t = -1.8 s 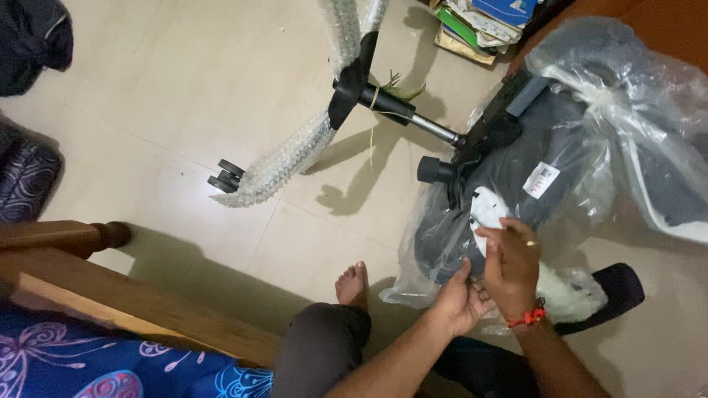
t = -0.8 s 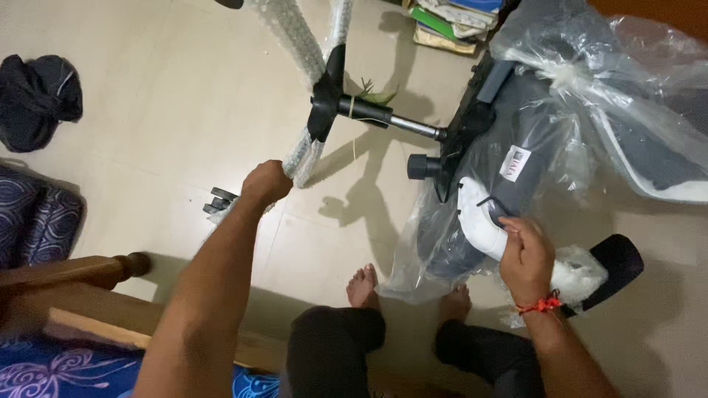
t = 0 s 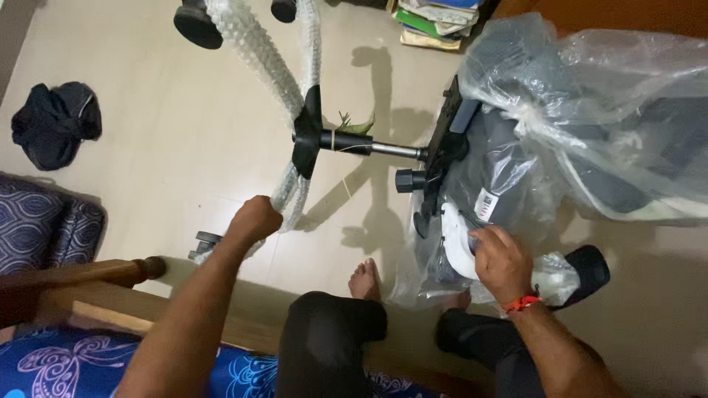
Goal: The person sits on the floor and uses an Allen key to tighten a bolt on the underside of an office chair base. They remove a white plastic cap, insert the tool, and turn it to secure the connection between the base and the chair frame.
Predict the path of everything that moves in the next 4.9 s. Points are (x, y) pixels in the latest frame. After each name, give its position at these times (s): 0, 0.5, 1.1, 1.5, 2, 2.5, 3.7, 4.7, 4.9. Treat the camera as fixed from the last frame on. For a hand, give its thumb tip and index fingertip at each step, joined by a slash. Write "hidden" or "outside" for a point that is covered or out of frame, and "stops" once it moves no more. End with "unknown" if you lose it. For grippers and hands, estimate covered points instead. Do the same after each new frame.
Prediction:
plastic-wrapped office chair: (473, 164) (478, 160) (474, 161) (462, 169) (446, 166) (437, 169) (437, 174) (430, 178) (428, 177)
left hand: (273, 218)/(271, 213) (284, 215)/(277, 212) (275, 221)/(274, 218) (266, 247)/(252, 240) (262, 262)/(261, 251) (261, 271)/(258, 261) (261, 261)/(250, 253) (249, 258)/(243, 243) (250, 257)/(242, 244)
right hand: (485, 243)/(476, 232) (468, 221)/(517, 204) (474, 215)/(506, 209) (465, 215)/(499, 205) (451, 178)/(475, 174) (435, 150)/(463, 157) (422, 115)/(453, 115) (408, 104)/(431, 113) (408, 101)/(429, 114)

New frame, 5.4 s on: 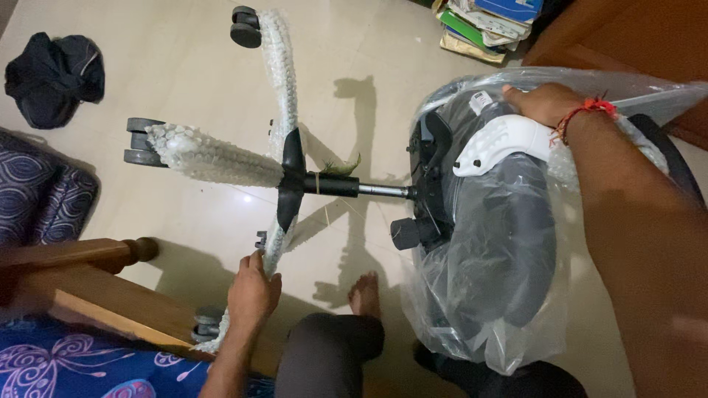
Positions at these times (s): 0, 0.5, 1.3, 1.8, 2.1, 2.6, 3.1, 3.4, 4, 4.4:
plastic-wrapped office chair: (465, 195) (472, 176) (468, 169) stops
black Allen key: hidden hidden (558, 159) (518, 207) (477, 179) (445, 96) (453, 107) (461, 105) (455, 108) (453, 109)
left hand: (277, 275)/(259, 250) (401, 280)/(398, 259) (481, 210)/(486, 205) (497, 201)/(498, 204) (458, 180)/(459, 177) (446, 140)/(443, 122) (454, 143)/(449, 119) stops
right hand: (505, 91)/(529, 117) (569, 80)/(575, 83) (597, 177)/(580, 159) (544, 221)/(542, 210) (500, 188)/(497, 177) (458, 91)/(455, 88) (459, 89)/(457, 90) (468, 89)/(466, 93) (451, 85)/(455, 71) (450, 81)/(445, 77)

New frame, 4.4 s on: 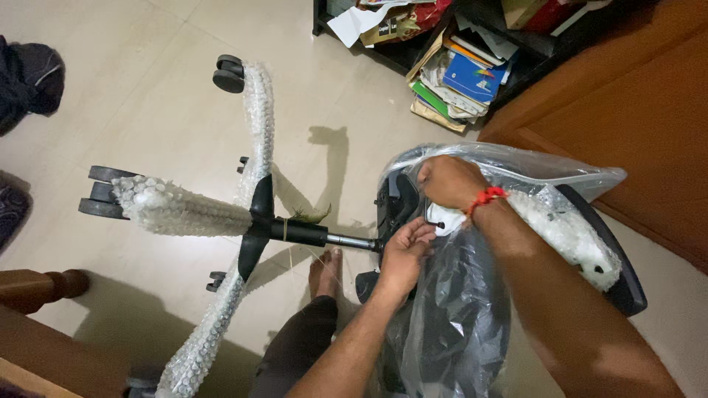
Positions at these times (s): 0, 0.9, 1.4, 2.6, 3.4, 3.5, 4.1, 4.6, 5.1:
black Allen key: (426, 210) (423, 207) (400, 212) (428, 225) stops
left hand: (425, 242)/(427, 218) (425, 225)/(431, 227) (395, 215)/(398, 211) (407, 218)/(407, 214) (413, 226)/(411, 217) (414, 232)/(411, 214) (416, 211)/(412, 205) (409, 218)/(407, 213) (414, 216)/(412, 218)
right hand: (427, 186)/(423, 180) (426, 186)/(429, 185) (487, 207)/(482, 198) (491, 222)/(486, 215) stops

